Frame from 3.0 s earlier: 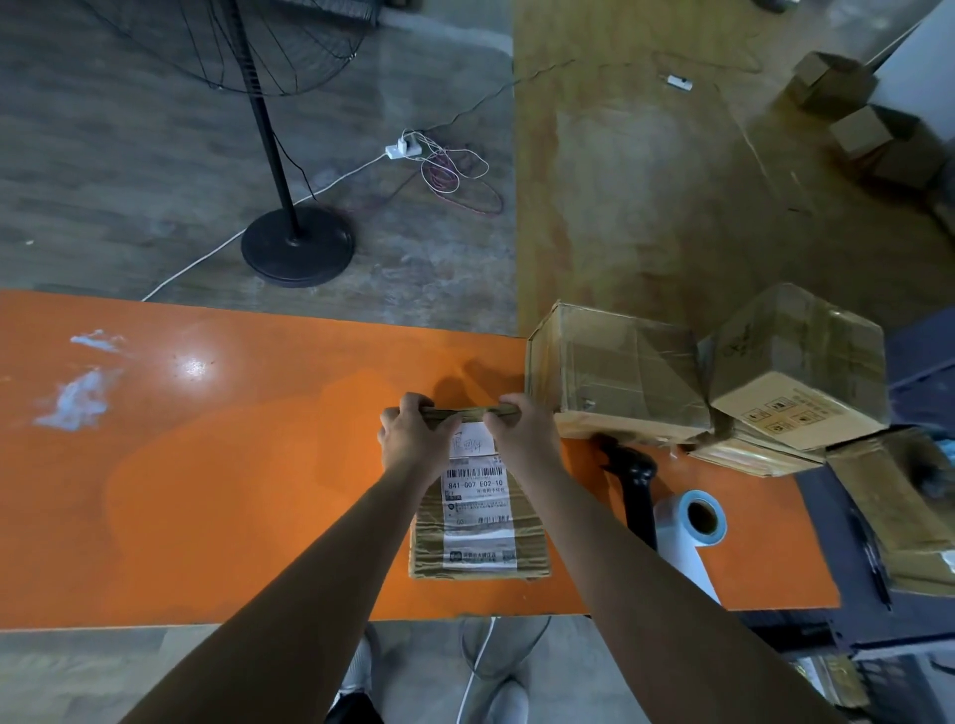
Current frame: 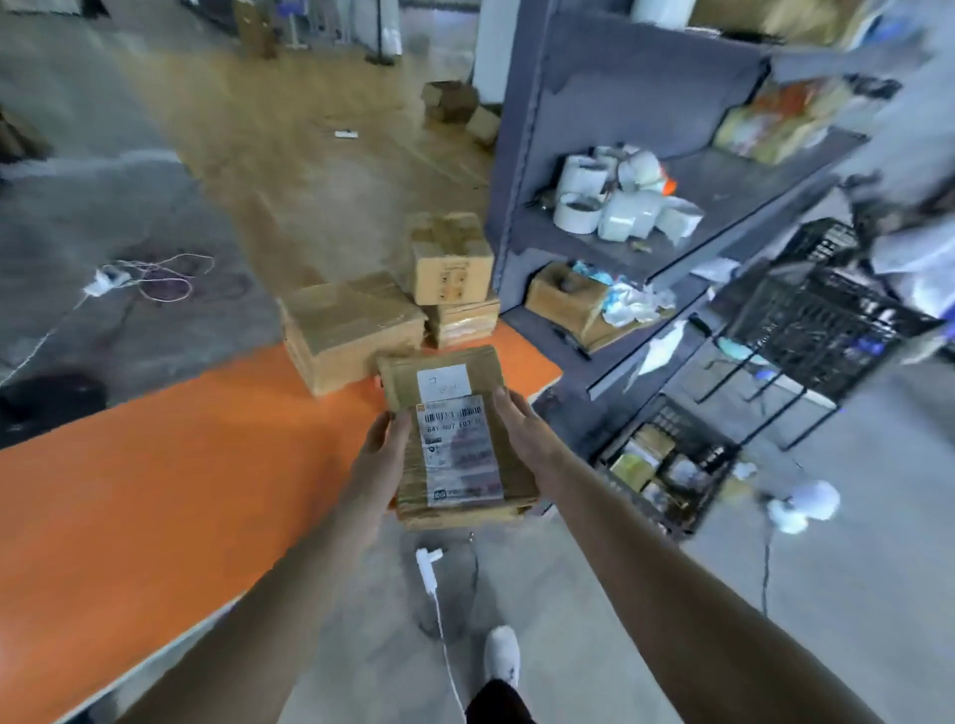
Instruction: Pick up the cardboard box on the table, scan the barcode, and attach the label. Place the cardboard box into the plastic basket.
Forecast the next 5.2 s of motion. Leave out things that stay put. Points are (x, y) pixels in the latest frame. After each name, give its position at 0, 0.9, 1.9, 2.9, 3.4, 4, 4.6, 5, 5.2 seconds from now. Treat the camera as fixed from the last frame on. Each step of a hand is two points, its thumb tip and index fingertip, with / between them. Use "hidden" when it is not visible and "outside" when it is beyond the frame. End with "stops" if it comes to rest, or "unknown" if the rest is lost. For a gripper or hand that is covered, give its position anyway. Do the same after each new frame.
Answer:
flat worn cardboard box with white labels: (455, 436) outside outside (903, 400) (755, 409) (673, 440) (657, 441) stops
left hand: (413, 416)/(422, 424) outside outside (931, 393)/(922, 392) (777, 412)/(760, 400) (698, 460)/(660, 440) (671, 456)/(646, 447) (673, 459)/(647, 447) (685, 449)/(648, 445)
right hand: (497, 391)/(496, 394) outside outside (936, 373)/(933, 363) (779, 398)/(772, 398) (690, 440)/(687, 416) (678, 447)/(669, 425) (674, 451)/(665, 428) (680, 446)/(672, 423)

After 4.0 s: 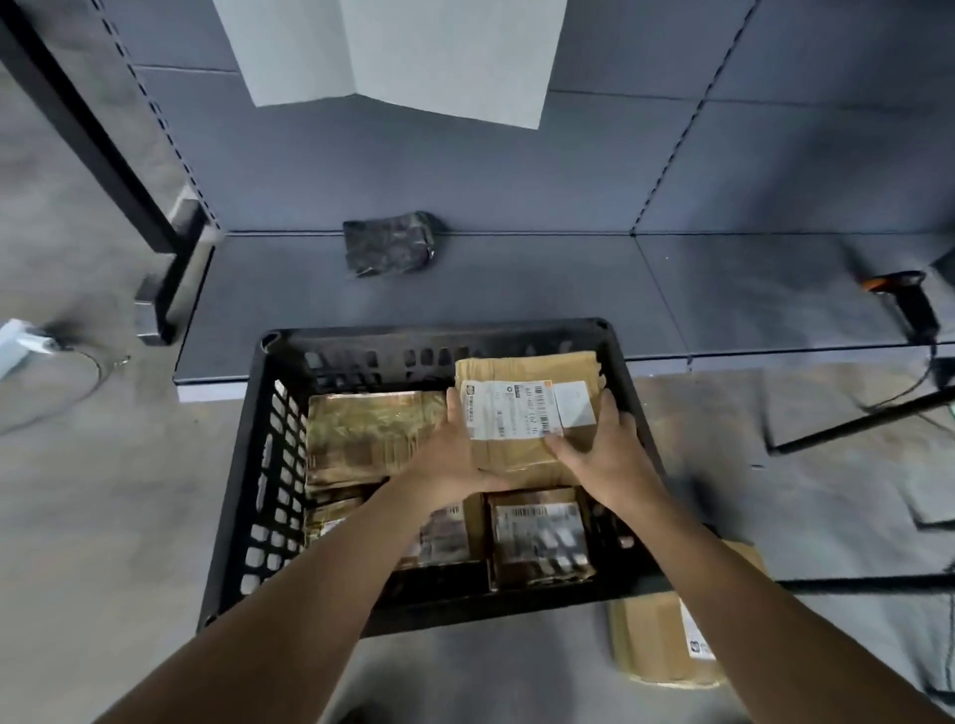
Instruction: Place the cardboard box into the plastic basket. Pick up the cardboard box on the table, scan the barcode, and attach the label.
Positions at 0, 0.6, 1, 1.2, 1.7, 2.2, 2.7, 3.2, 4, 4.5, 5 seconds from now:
left hand: (514, 488)/(460, 382) (500, 450)/(461, 395) (497, 459)/(459, 395) (512, 445)/(453, 389) (626, 270)/(412, 178) unknown
right hand: (543, 433)/(604, 384) (529, 441)/(562, 390) (518, 447)/(554, 393) (529, 439)/(571, 388) (730, 231)/(763, 197) unknown

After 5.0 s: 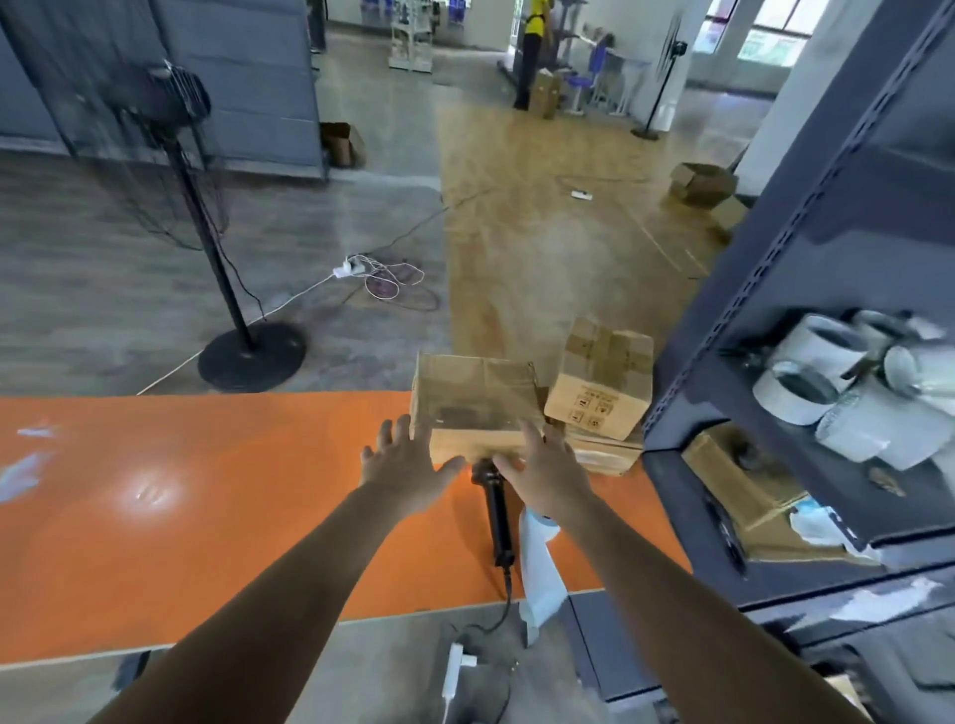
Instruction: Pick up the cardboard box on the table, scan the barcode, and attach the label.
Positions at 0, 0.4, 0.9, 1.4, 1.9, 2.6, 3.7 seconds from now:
larger cardboard box with yellow-marked shipping label: (476, 406) (476, 406) (455, 399) (393, 413) (391, 422) (388, 450) (386, 473)
left hand: (460, 454)/(426, 409) (469, 432)/(437, 403) (433, 442)/(405, 400) (358, 417)/(326, 396) (356, 423)/(317, 372) (365, 447)/(334, 389) (319, 439)/(308, 436)
right hand: (495, 453)/(520, 414) (509, 434)/(532, 410) (483, 425)/(508, 399) (426, 401)/(461, 379) (429, 401)/(462, 367) (428, 411)/(446, 383) (425, 468)/(454, 414)

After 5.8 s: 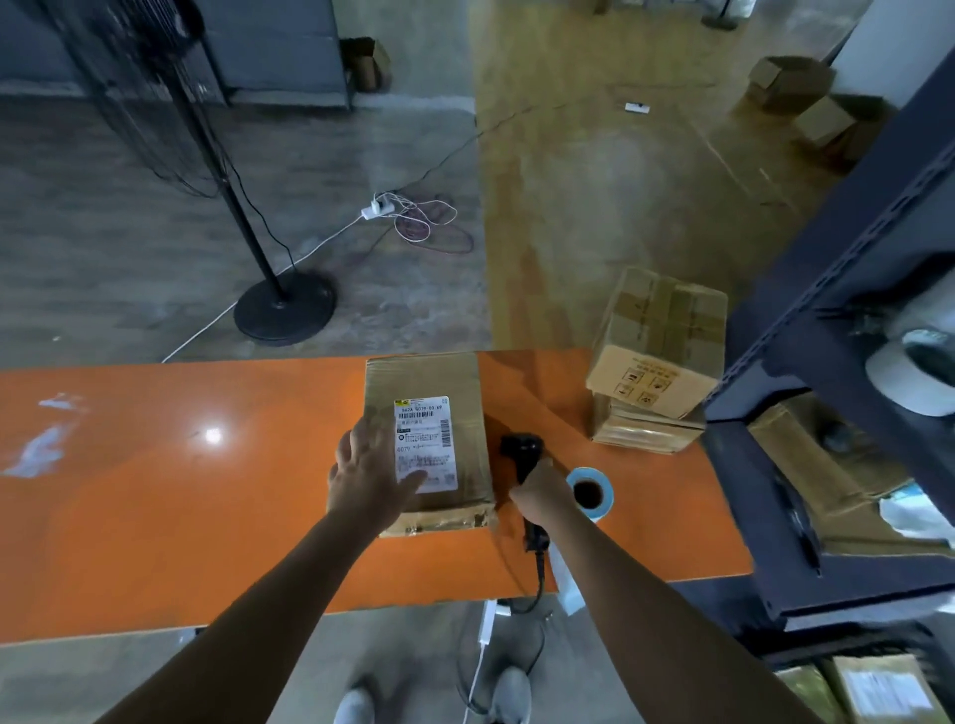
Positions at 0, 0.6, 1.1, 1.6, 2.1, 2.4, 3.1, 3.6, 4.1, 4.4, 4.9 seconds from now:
larger cardboard box with yellow-marked shipping label: (428, 440) (414, 449) (411, 451) (411, 450) (420, 443) stops
black handheld barcode scanner: (528, 485) (434, 436) (377, 440) (388, 439) (493, 454) (516, 457) (519, 472) stops
label roll with trailing blue backing: (586, 494) (586, 494) (586, 494) (586, 494) (586, 494) (586, 494) (573, 490) (563, 487) (536, 414) (512, 403) (493, 400)
left hand: (423, 472)/(387, 410) (403, 481)/(387, 414) (383, 513)/(370, 431) (387, 505)/(377, 430) (427, 477)/(409, 412) (456, 473)/(426, 408) (530, 467)/(497, 407) (527, 450)/(516, 422) (525, 426)/(501, 395) (497, 432)/(485, 368) (478, 424)/(475, 362)
right hand: (516, 481)/(536, 463) (463, 415)/(466, 437) (404, 416)/(411, 439) (411, 414)/(414, 440) (490, 432)/(495, 454) (506, 453)/(515, 456) (551, 464)/(558, 447) (562, 476)/(567, 464) (549, 428)/(562, 392) (533, 403)/(540, 373) (520, 389)/(521, 379)

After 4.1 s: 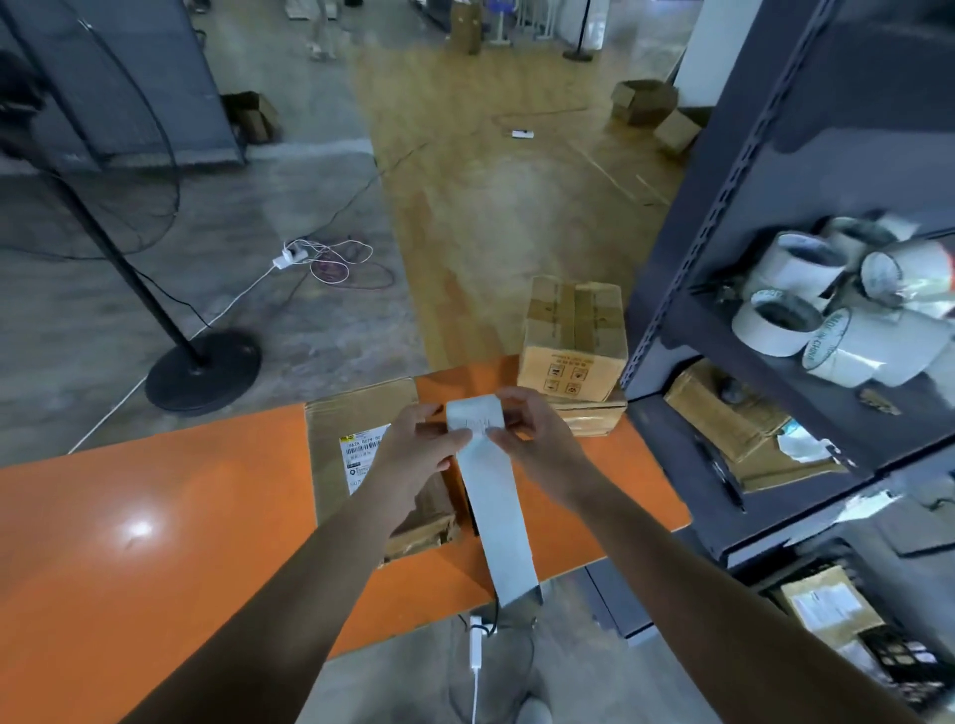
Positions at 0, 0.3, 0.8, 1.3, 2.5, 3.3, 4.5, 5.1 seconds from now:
label roll with trailing blue backing: (475, 419) (450, 413) (433, 414) (440, 413) (550, 440) (524, 477) stops
small white adhesive label: hidden hidden (430, 414) (436, 416) (508, 435) (482, 452) (388, 503) (386, 505)
left hand: (467, 433)/(441, 409) (442, 443)/(420, 386) (423, 438)/(409, 383) (419, 409)/(423, 402) (483, 429)/(488, 428) (455, 448)/(464, 442) (354, 492)/(346, 479) (375, 492)/(306, 484)
right hand: (489, 429)/(494, 395) (469, 409)/(470, 380) (455, 399)/(455, 390) (462, 409)/(460, 415) (548, 432)/(551, 420) (505, 429)/(511, 450) (399, 483)/(405, 490) (388, 481)/(418, 432)

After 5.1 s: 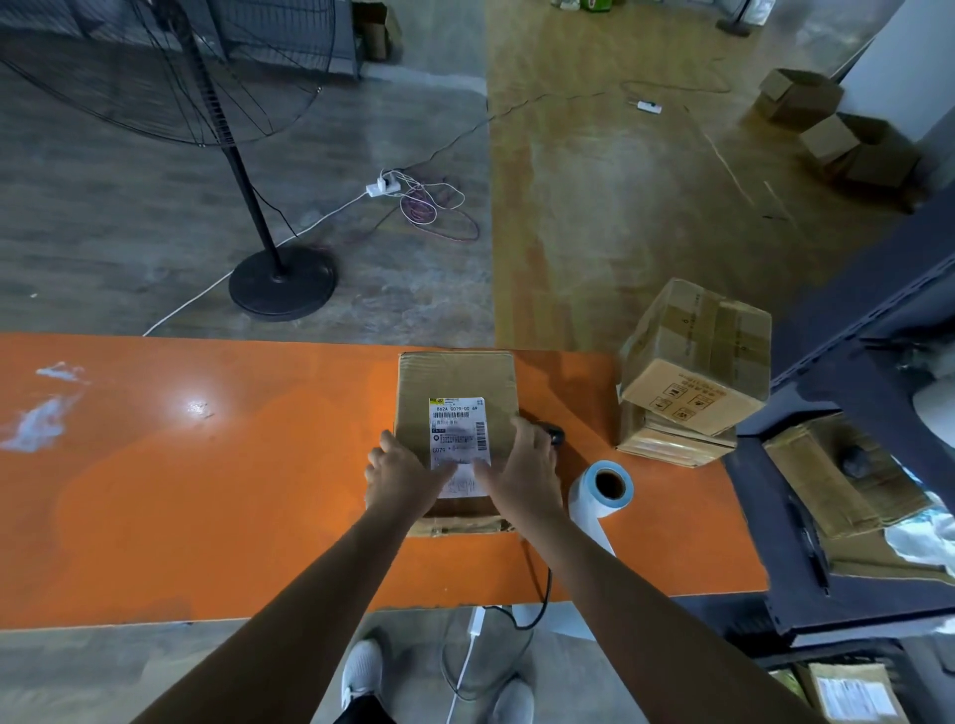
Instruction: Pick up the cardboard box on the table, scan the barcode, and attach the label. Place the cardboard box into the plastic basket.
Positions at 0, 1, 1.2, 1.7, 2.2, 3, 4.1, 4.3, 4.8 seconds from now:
larger cardboard box with yellow-marked shipping label: (458, 440) (458, 440) (458, 441) (460, 444) (459, 410) outside outside outside outside
small white adhesive label: (463, 481) (461, 479) (461, 477) (465, 477) (471, 454) outside outside outside outside
left hand: (456, 464)/(387, 434) (455, 488)/(397, 439) (456, 499)/(395, 436) (431, 459)/(410, 423) (430, 439)/(395, 405) outside/(739, 648) outside outside outside
right hand: (472, 457)/(510, 415) (467, 476)/(511, 410) (458, 492)/(513, 412) (490, 450)/(494, 435) (513, 412)/(518, 383) outside outside outside outside

